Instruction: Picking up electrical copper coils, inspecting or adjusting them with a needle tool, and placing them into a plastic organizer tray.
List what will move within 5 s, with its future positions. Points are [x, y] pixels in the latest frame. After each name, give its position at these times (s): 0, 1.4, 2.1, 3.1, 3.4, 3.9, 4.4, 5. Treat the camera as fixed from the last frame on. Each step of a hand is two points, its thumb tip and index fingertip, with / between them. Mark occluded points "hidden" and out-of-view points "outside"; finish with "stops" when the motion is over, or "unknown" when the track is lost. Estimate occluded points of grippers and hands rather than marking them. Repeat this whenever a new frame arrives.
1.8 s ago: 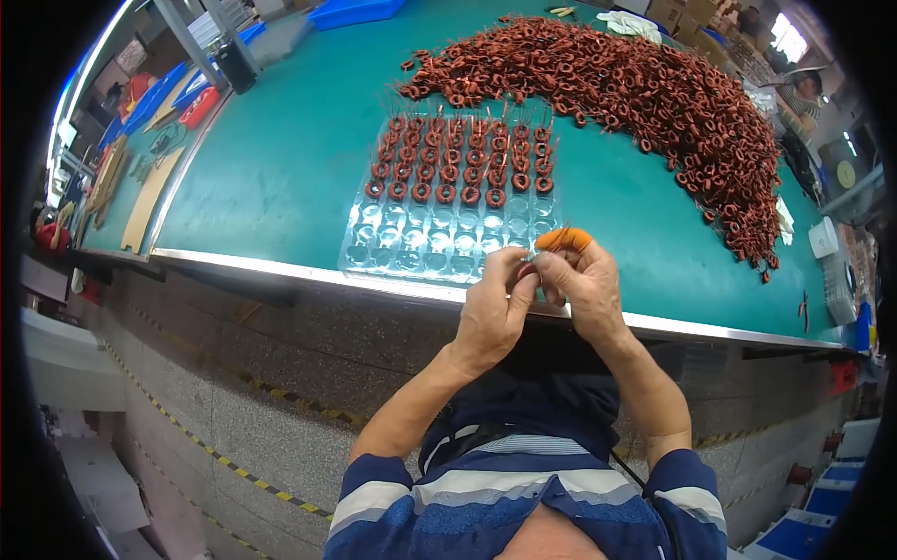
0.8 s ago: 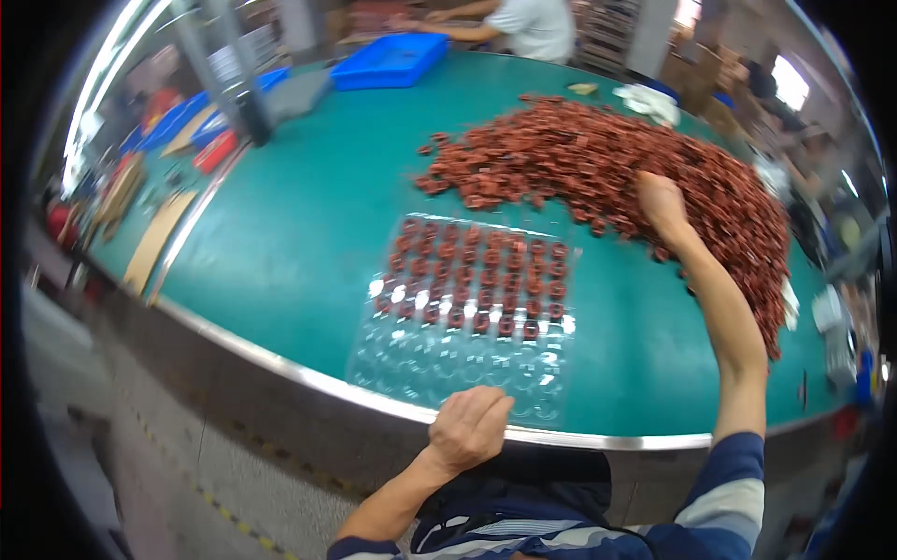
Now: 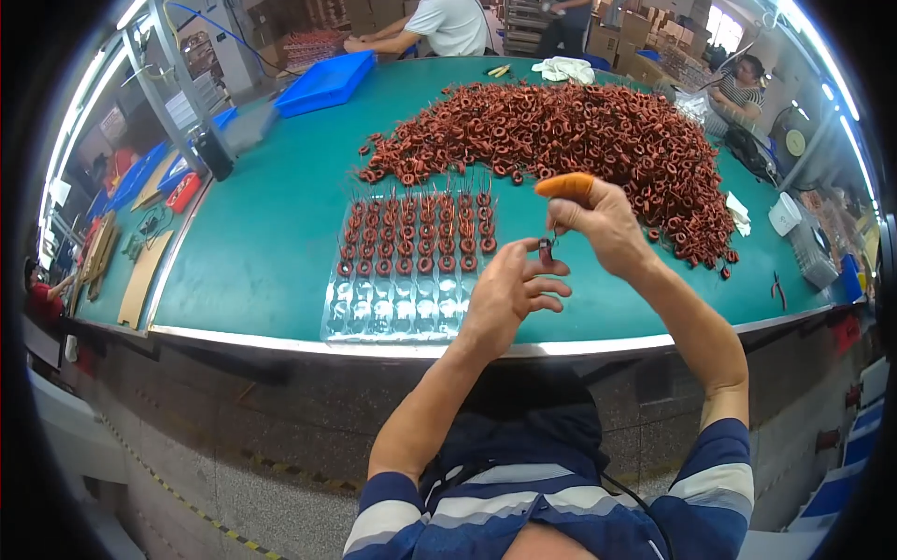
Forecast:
copper wire ring coil: [545, 253] [518, 310] [507, 313] [506, 350] [510, 354] [505, 335] [531, 309] [516, 335]
left hand: [520, 250]/[538, 245] [532, 298]/[539, 301] [521, 319]/[519, 296] [518, 356]/[519, 328] [518, 362]/[519, 336] [501, 316]/[509, 316] [542, 313]/[538, 295] [524, 351]/[518, 324]
right hand: [555, 202]/[544, 189] [568, 286]/[566, 282] [535, 297]/[518, 305] [543, 319]/[536, 326] [542, 325]/[535, 334] [557, 317]/[546, 318] [584, 305]/[569, 313] [539, 323]/[542, 330]

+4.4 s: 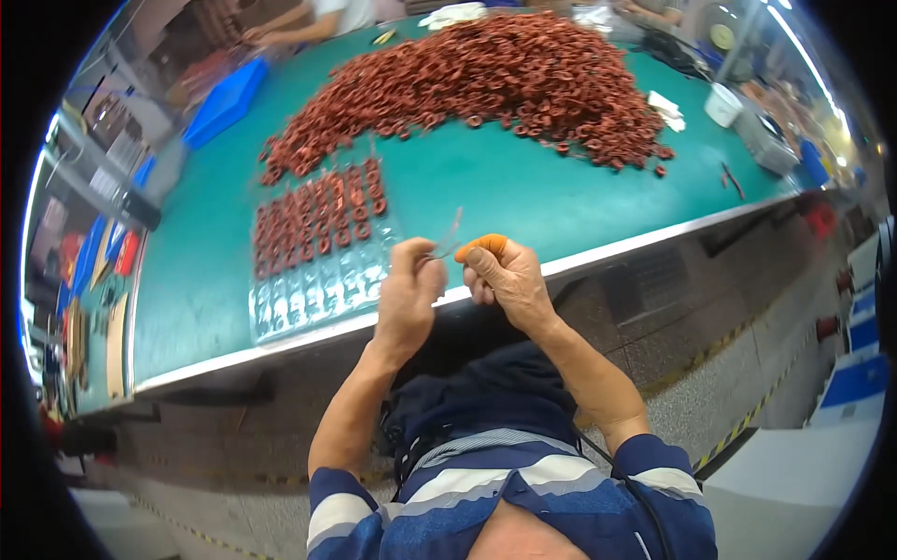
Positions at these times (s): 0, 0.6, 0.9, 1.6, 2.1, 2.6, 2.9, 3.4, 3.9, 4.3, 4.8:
copper wire ring coil: [423, 263] [421, 294] [427, 298] [415, 304] [406, 302] [392, 301] [405, 297] [405, 304] [412, 305] [406, 304] [394, 307]
left hand: [437, 265]/[430, 247] [431, 308]/[415, 283] [432, 306]/[420, 287] [415, 318]/[408, 295] [399, 300]/[416, 278] [388, 295]/[396, 283] [399, 295]/[401, 278] [406, 310]/[401, 283] [415, 315]/[406, 288] [406, 316]/[396, 294] [392, 312]/[386, 297]
right hand: [477, 244]/[468, 257] [433, 276]/[442, 281] [429, 283]/[437, 281] [419, 283]/[424, 292] [414, 295]/[419, 296] [418, 270]/[413, 266] [433, 259]/[425, 263] [434, 278]/[440, 244] [423, 259]/[427, 260] [407, 291]/[408, 261] [389, 296]/[389, 276]

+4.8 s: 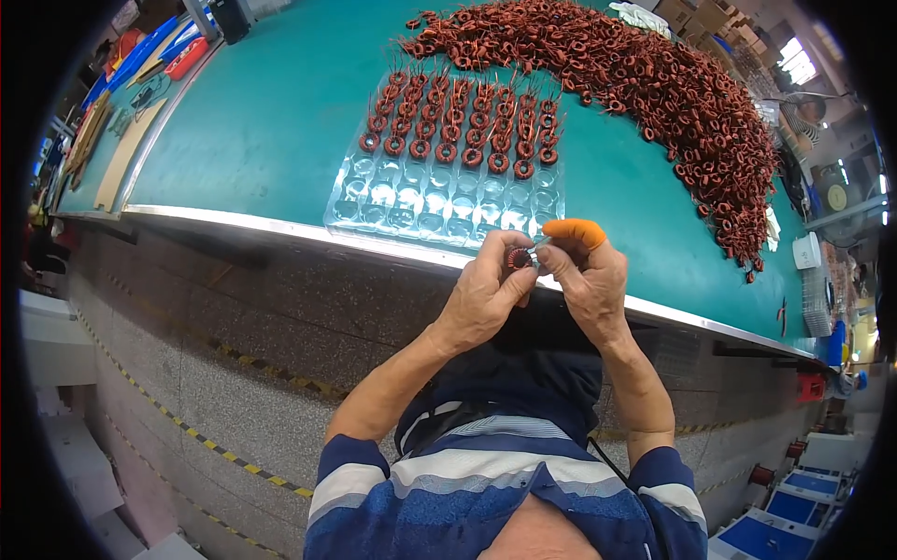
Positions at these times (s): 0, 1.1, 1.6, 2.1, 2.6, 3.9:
copper wire ring coil: [519, 259] [517, 270] [514, 280] [506, 269] [505, 267] [549, 176]
left hand: [533, 269]/[528, 249] [532, 272]/[540, 269] [530, 280]/[528, 263] [521, 269]/[527, 263] [524, 270]/[520, 247] [526, 254]/[528, 236]
right hand: [541, 252]/[549, 232] [565, 256]/[555, 256] [553, 252]/[545, 251] [546, 232]/[536, 252] [561, 247]/[573, 219] [639, 140]/[652, 132]

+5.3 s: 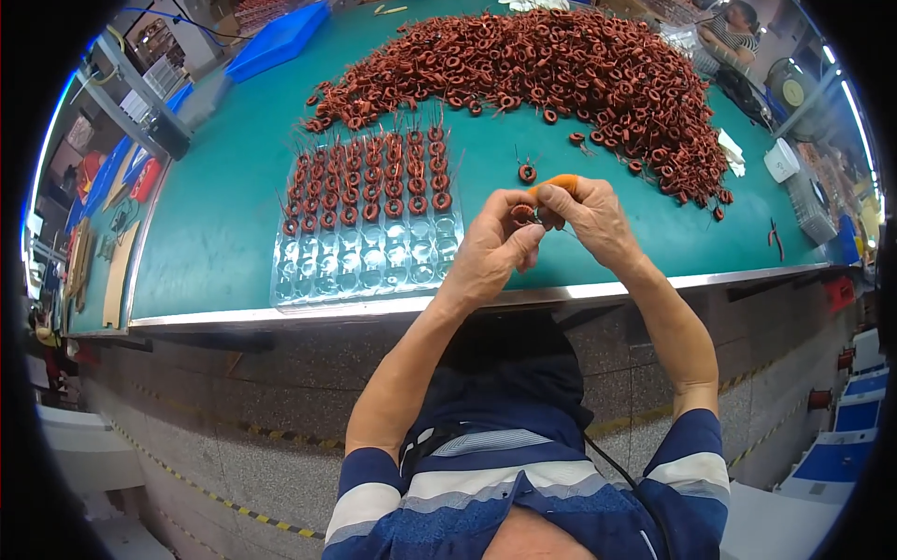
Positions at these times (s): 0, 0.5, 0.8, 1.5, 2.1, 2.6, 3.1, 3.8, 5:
copper wire ring coil: [523, 216] [516, 228] [513, 239] [496, 250] [497, 255] [485, 270] [492, 300] [491, 292] [493, 305]
left hand: [541, 222]/[537, 203] [535, 234]/[537, 218] [528, 249]/[532, 230] [515, 246]/[514, 239] [515, 262]/[516, 244] [494, 271]/[504, 268] [506, 300]/[517, 288] [506, 290]/[508, 280] [500, 314]/[493, 294]
right hand: [545, 187]/[531, 202] [552, 238]/[559, 235] [559, 221]/[548, 233] [539, 249]/[550, 236] [537, 247]/[529, 247] [533, 252]/[525, 253] [528, 279]/[524, 277] [548, 276]/[552, 264] [519, 295]/[519, 301]

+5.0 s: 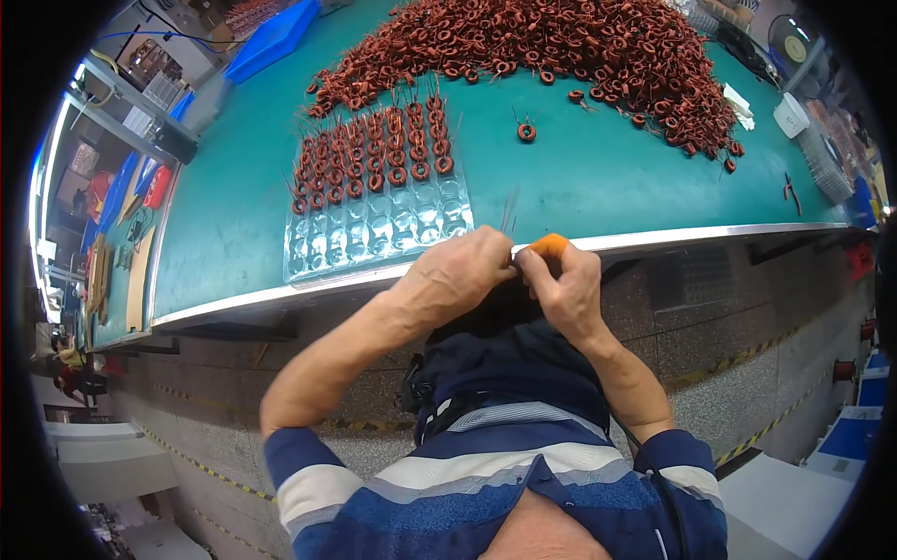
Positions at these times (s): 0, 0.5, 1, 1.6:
left hand: [510, 271]/[501, 251] [499, 249]/[506, 237] [501, 250]/[516, 245] [498, 273]/[502, 256]
right hand: [526, 249]/[528, 257] [524, 239]/[522, 249] [536, 237]/[533, 227] [515, 255]/[524, 239]

